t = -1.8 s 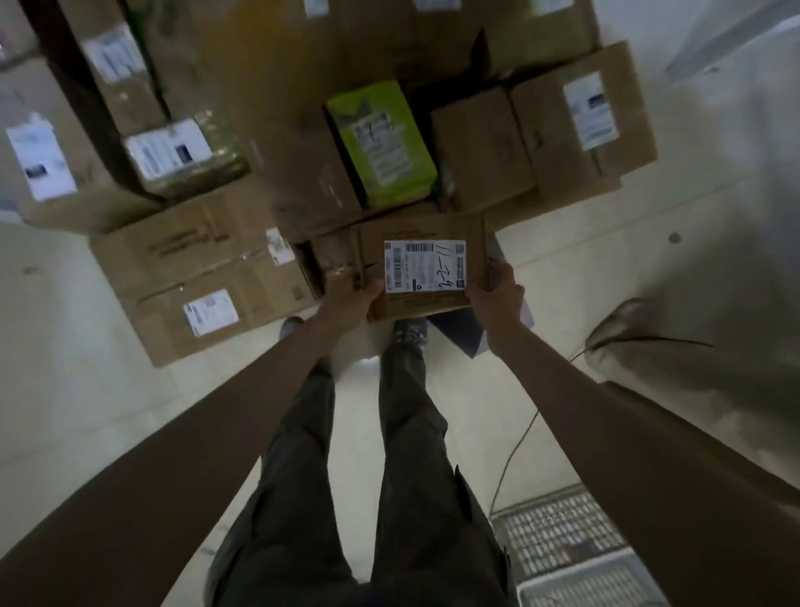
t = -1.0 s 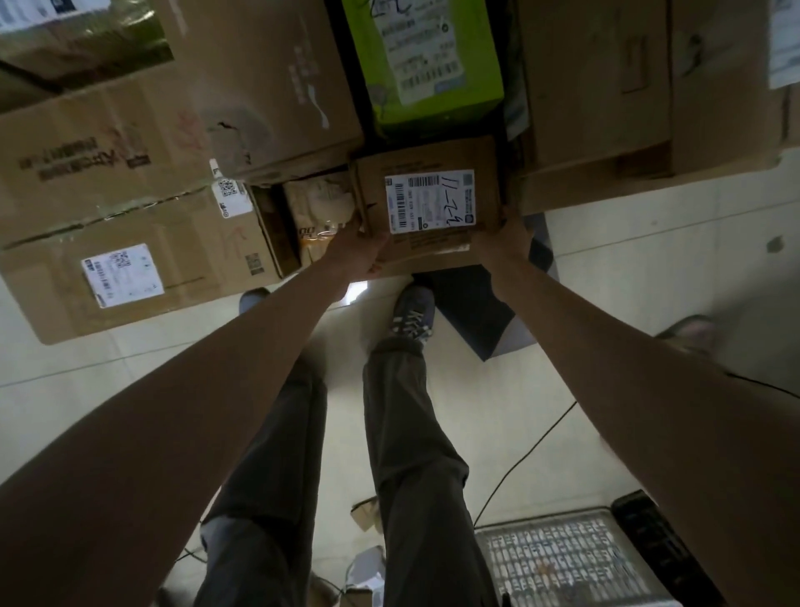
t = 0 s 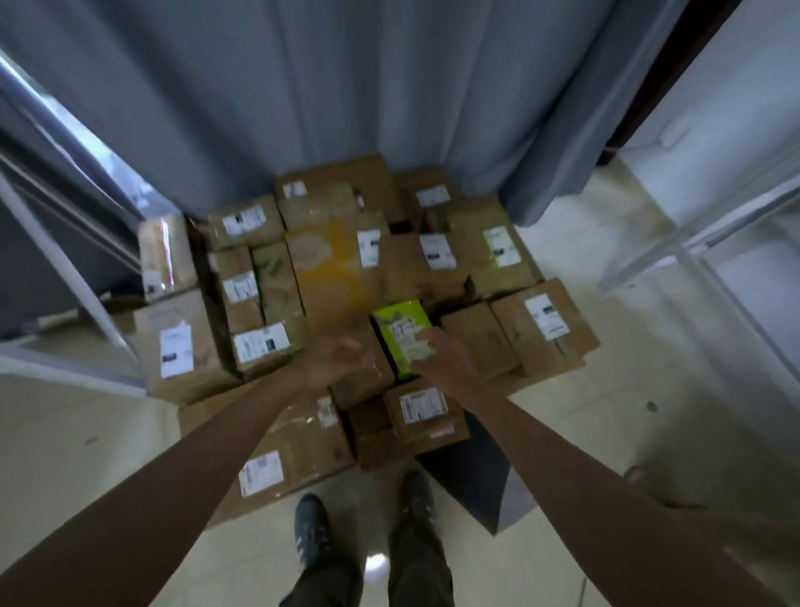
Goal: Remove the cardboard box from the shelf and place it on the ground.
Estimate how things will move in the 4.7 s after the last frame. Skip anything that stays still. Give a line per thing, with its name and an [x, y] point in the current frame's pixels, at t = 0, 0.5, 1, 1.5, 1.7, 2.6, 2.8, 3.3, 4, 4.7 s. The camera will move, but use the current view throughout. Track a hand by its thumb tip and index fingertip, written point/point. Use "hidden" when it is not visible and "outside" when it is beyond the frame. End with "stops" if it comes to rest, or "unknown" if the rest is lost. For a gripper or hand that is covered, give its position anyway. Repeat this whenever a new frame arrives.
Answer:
left hand: [349, 369]/[363, 368] [209, 251]/[201, 225] outside unknown
right hand: [412, 363]/[416, 337] [306, 210]/[306, 172] outside unknown

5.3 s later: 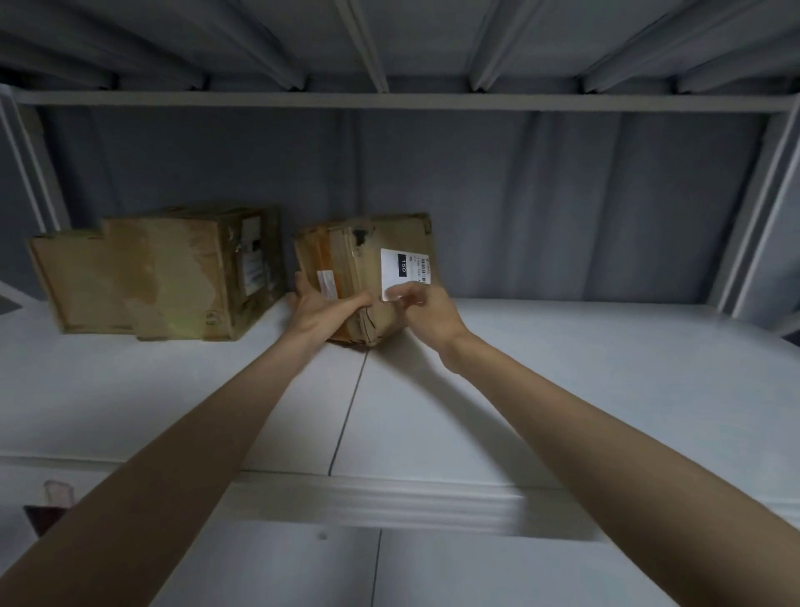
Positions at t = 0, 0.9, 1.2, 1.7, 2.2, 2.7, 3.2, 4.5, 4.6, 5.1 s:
worn cardboard box with 150 label: [366, 278] [681, 333] outside outside hidden hidden hidden outside outside outside
left hand: [377, 291]/[299, 269] [744, 365]/[646, 328] outside outside unknown
right hand: [407, 312]/[389, 300] outside outside unknown

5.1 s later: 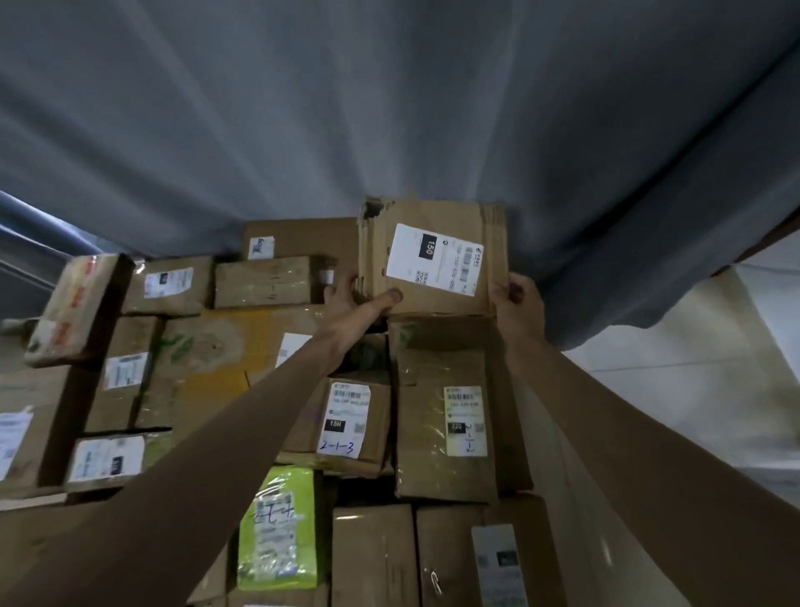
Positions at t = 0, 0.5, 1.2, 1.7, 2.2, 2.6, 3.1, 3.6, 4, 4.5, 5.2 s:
worn cardboard box with 150 label: [432, 258] [429, 260] [411, 288] [411, 288] [411, 288] [411, 288] [411, 288] hidden hidden hidden hidden
left hand: [405, 292]/[364, 269] [413, 287]/[389, 279] [400, 318]/[397, 318] [208, 286]/[211, 257] unknown
right hand: [493, 285]/[501, 274] [467, 283]/[474, 272] [447, 302]/[448, 309] [307, 265]/[318, 250] unknown

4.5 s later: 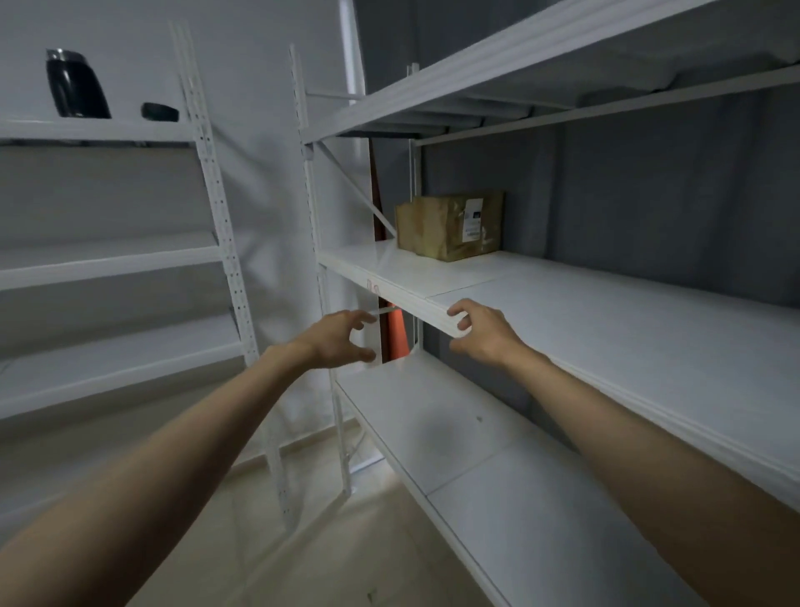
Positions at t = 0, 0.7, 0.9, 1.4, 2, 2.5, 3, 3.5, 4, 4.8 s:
glossy taped cardboard box with 220 label: [458, 225] [458, 225] [458, 225] [458, 225] [455, 230] [459, 230] [472, 234] [478, 241] [490, 246] [496, 258]
left hand: [374, 356]/[372, 320] [402, 278]/[401, 258] [402, 264]/[404, 247] [412, 243]/[414, 225] [421, 242]/[418, 225] [434, 237]/[428, 224] [448, 229]/[421, 212] [449, 234]/[429, 214] [431, 231]/[432, 215] [426, 242]/[434, 223]
right hand: [450, 347]/[448, 313] [455, 277]/[457, 256] [445, 264]/[449, 246] [439, 244]/[458, 227] [433, 251]/[453, 234] [442, 251]/[456, 230] [453, 256]/[448, 232] [478, 260]/[462, 243] [504, 248]/[546, 233] [504, 273]/[516, 253]

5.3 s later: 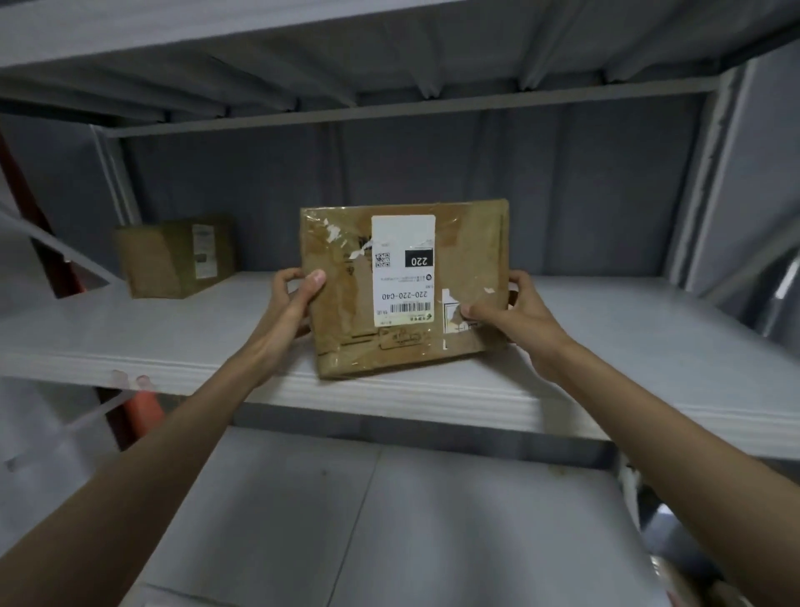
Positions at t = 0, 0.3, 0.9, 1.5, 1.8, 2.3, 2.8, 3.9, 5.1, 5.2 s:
glossy taped cardboard box with 220 label: [406, 287] [474, 301] outside hidden hidden hidden outside hidden outside outside
left hand: [321, 273]/[314, 272] [423, 342]/[410, 299] outside unknown
right hand: [461, 310]/[490, 277] [547, 334]/[599, 299] unknown

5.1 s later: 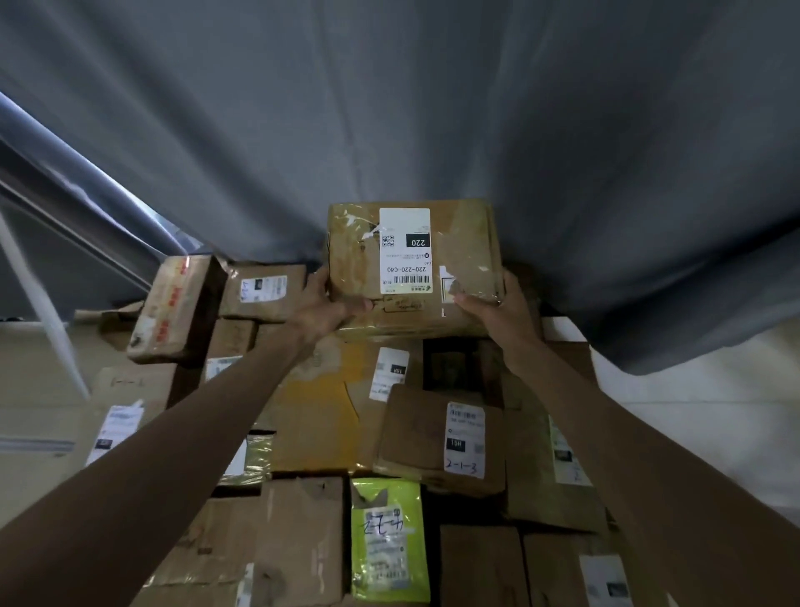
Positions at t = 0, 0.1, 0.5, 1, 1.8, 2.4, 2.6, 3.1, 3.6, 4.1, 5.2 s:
glossy taped cardboard box with 220 label: [415, 265] [420, 281] [443, 333] [449, 338] [435, 504] hidden hidden hidden hidden hidden hidden
left hand: [373, 305]/[348, 270] [382, 317]/[361, 285] [410, 360]/[392, 329] [419, 371]/[388, 334] outside unknown
right hand: [452, 297]/[480, 269] [453, 309]/[478, 286] [469, 357]/[493, 342] [478, 368]/[501, 356] [191, 176]/outside unknown

